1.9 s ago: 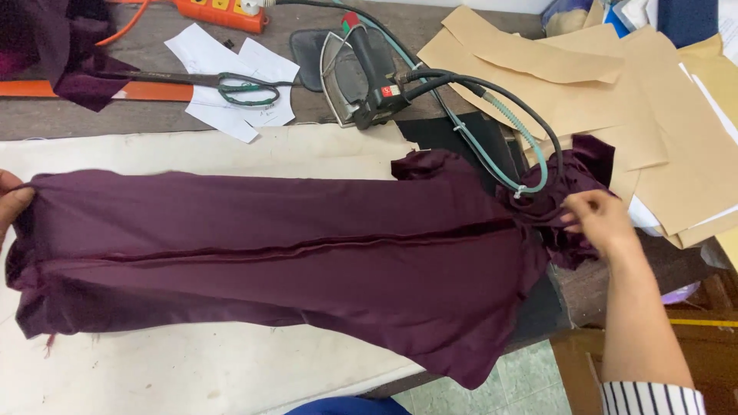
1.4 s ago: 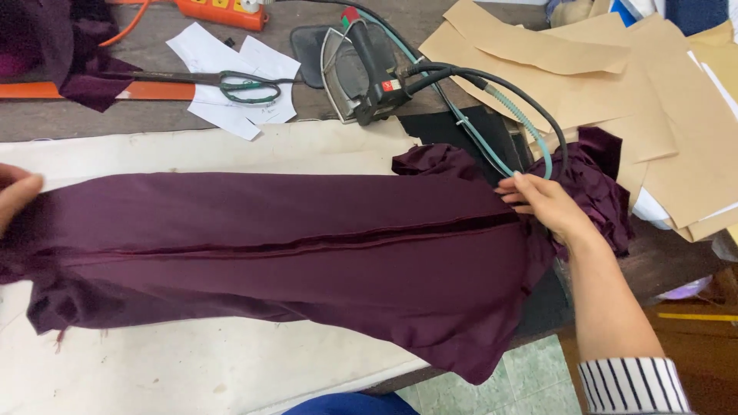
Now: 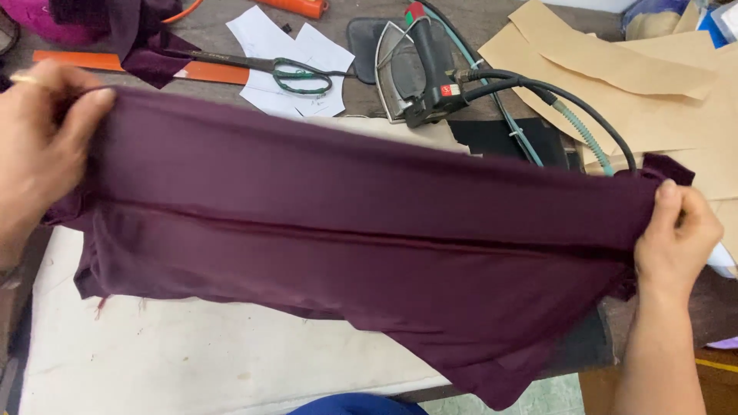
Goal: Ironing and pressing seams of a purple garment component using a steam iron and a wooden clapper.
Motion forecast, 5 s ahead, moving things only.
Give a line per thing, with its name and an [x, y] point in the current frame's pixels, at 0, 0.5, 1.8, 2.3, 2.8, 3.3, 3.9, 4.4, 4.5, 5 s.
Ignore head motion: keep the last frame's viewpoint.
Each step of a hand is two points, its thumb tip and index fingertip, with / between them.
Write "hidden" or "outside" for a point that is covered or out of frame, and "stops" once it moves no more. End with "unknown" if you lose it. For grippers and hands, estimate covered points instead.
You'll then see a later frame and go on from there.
purple garment: [369, 242] [365, 251] [366, 242] [352, 235] [365, 238] [353, 249] [326, 250] [261, 262] [250, 262] [264, 292]
steam iron: [419, 71] [419, 71] [419, 71] [419, 75] [578, 150] [598, 279] [493, 251] [385, 237] [363, 235] [210, 225]
left hand: [111, 94]/[102, 101] [141, 135]/[152, 161] [200, 229]/[221, 209] [206, 250]/[221, 206] [202, 234]/[218, 199] [159, 213]/[181, 191] [127, 220]/[152, 195] [106, 222]/[145, 197] [106, 224]/[141, 196] [113, 239]/[117, 174]
right hand: [664, 184]/[649, 208] [562, 208]/[551, 211] [491, 100]/[488, 93] [410, 29]/[416, 48] [587, 99]/[602, 122] [600, 249]/[644, 270] [487, 237]/[534, 252] [368, 225]/[415, 230] [341, 222]/[396, 229] [151, 206]/[239, 193]

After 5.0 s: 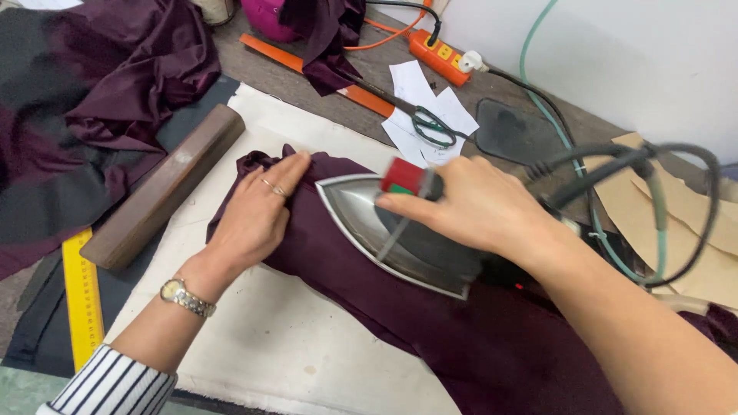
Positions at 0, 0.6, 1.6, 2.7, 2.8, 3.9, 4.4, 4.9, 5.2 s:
purple garment: [386, 300] [414, 278] [414, 278] [414, 278] [444, 274] [472, 313] [564, 357] [618, 371] [589, 364]
steam iron: [409, 231] [529, 306] [584, 208] [544, 169] stops
wooden clapper: [164, 187] [172, 180] [516, 296] [177, 177] [208, 166] stops
left hand: [271, 205]/[306, 156] [188, 195]/[160, 165] [498, 318]/[513, 283] [208, 184]/[189, 160] [290, 224]/[279, 221] [321, 141]/[313, 127] [385, 171]/[368, 160] [572, 298]/[554, 247] [486, 276]/[492, 249]
right hand: [377, 200]/[450, 216] [525, 285]/[580, 314] [592, 171]/[598, 186] [500, 240]/[491, 248] [503, 240]/[499, 247] [535, 339]/[537, 300] [629, 345]/[616, 326] outside [687, 368]/[694, 364]

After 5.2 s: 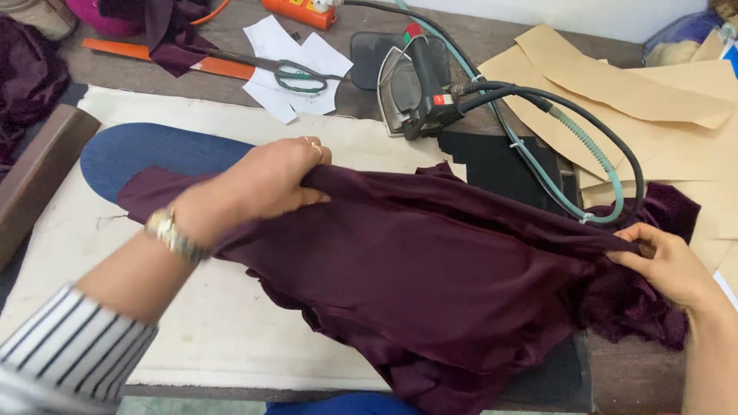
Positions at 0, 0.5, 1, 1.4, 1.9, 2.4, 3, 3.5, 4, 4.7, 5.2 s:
purple garment: [432, 265] [428, 288] [449, 242] [424, 265] [432, 255] [461, 243] [439, 251] [422, 254] [409, 254] [384, 247] [387, 235]
left hand: [318, 203]/[316, 174] [318, 239]/[308, 228] [344, 101]/[330, 101] [295, 140]/[275, 135] [328, 132]/[283, 142] [363, 130]/[345, 145] [289, 160]/[285, 131] [245, 124]/[231, 102] [227, 199]/[205, 203] [223, 130]/[205, 130] [226, 143]/[242, 126]
right hand: [610, 255]/[617, 248] [573, 251]/[565, 238] [670, 233]/[662, 228] [575, 223]/[571, 228] [578, 199]/[571, 202] [665, 227]/[660, 219] [625, 219]/[624, 206] [596, 221]/[591, 200] [488, 223]/[478, 192] [460, 185]/[442, 175] [381, 167]/[380, 175]

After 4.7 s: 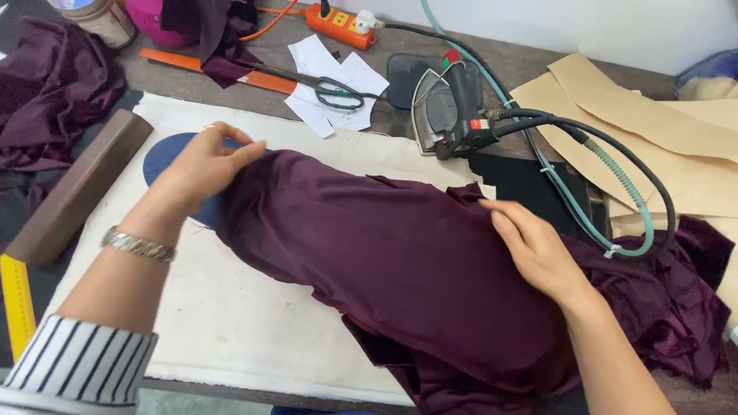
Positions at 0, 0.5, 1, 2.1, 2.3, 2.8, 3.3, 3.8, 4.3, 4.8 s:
purple garment: [415, 271] [420, 261] [404, 257] [378, 219] [388, 227] [403, 253] [380, 250] [379, 250] [375, 249] [357, 236]
steam iron: [451, 110] [451, 110] [451, 110] [446, 106] [455, 103] [563, 214] [559, 306] [547, 302] [545, 305] [487, 277]
left hand: [269, 148]/[250, 146] [272, 162]/[288, 146] [266, 148]/[267, 137] [256, 145]/[261, 152] [257, 149]/[263, 151] [259, 169]/[274, 141] [271, 155]/[254, 161] [274, 146]/[273, 132] [256, 155]/[270, 126] [243, 152]/[252, 131]
right hand: [495, 216]/[477, 203] [414, 191]/[413, 198] [423, 176]/[422, 175] [445, 67]/[451, 88] [459, 62]/[469, 87] [615, 171]/[645, 219] [595, 285]/[602, 308] [581, 285]/[578, 297] [578, 291]/[572, 299] [497, 258]/[518, 283]

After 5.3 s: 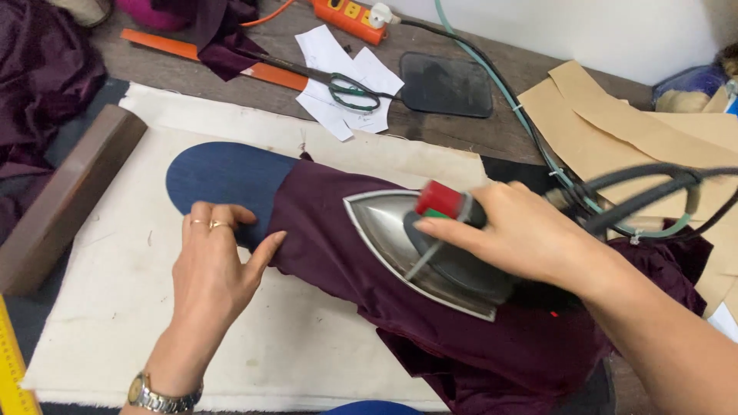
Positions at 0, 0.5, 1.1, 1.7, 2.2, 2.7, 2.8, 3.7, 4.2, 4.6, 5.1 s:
purple garment: [432, 317] [436, 320] [422, 281] [432, 336] [418, 259] [418, 259] [418, 259] [460, 284] [525, 309] [595, 331] [568, 346]
steam iron: [438, 248] [407, 245] [610, 341] [390, 275] [438, 163] [496, 131] [482, 127] [462, 115] stops
left hand: [278, 232]/[248, 220] [250, 247]/[239, 255] [235, 257]/[213, 264] [229, 264]/[215, 275] [135, 326]/[121, 330] [160, 325]/[154, 324] [161, 316]/[151, 312] [312, 160]/[283, 165] [308, 143]/[291, 155] [361, 180]/[344, 192] [408, 301]/[388, 281]
right hand: [420, 226]/[471, 247] [382, 224]/[403, 200] [629, 313]/[667, 347] [359, 296]/[423, 277] [405, 106]/[464, 141] [489, 96]/[503, 111] [476, 94]/[490, 111] [569, 251]/[548, 269] [604, 255]/[610, 278] [703, 252]/[696, 267] [582, 315]/[563, 272]

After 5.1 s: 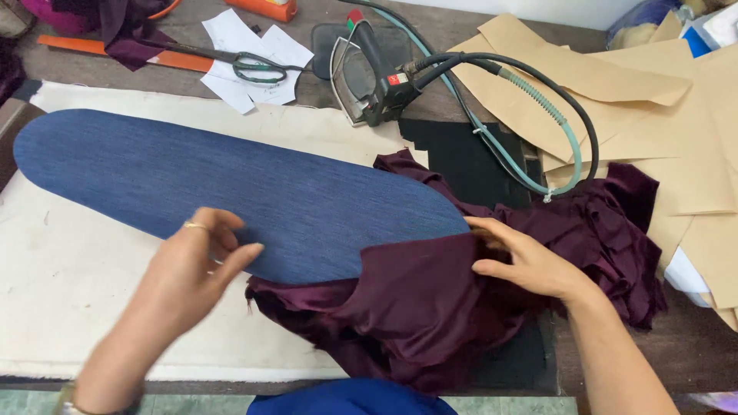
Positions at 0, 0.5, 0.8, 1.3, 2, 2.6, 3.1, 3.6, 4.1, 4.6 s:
purple garment: [450, 294] [445, 309] [464, 330] [456, 315] [433, 289] [417, 263] [434, 276] [422, 262] [412, 255] [409, 251]
blue sleeve ironing board: [248, 190] [248, 190] [255, 207] [233, 198] [242, 166] stops
left hand: [255, 251]/[240, 233] [374, 341]/[357, 309] [361, 349]/[343, 346] [322, 317]/[316, 317] [314, 263]/[308, 274] [318, 199]/[306, 196] [323, 246]/[332, 258] [306, 227]/[330, 236] [300, 209]/[325, 213] [317, 205]/[334, 203]
right hand: [475, 263]/[464, 222] [471, 269]/[482, 280] [461, 281]/[449, 264] [438, 276]/[452, 280] [462, 259]/[463, 255] [491, 204]/[490, 196] [494, 237]/[484, 227] [478, 205]/[476, 208] [458, 195]/[456, 199] [460, 186]/[462, 196]

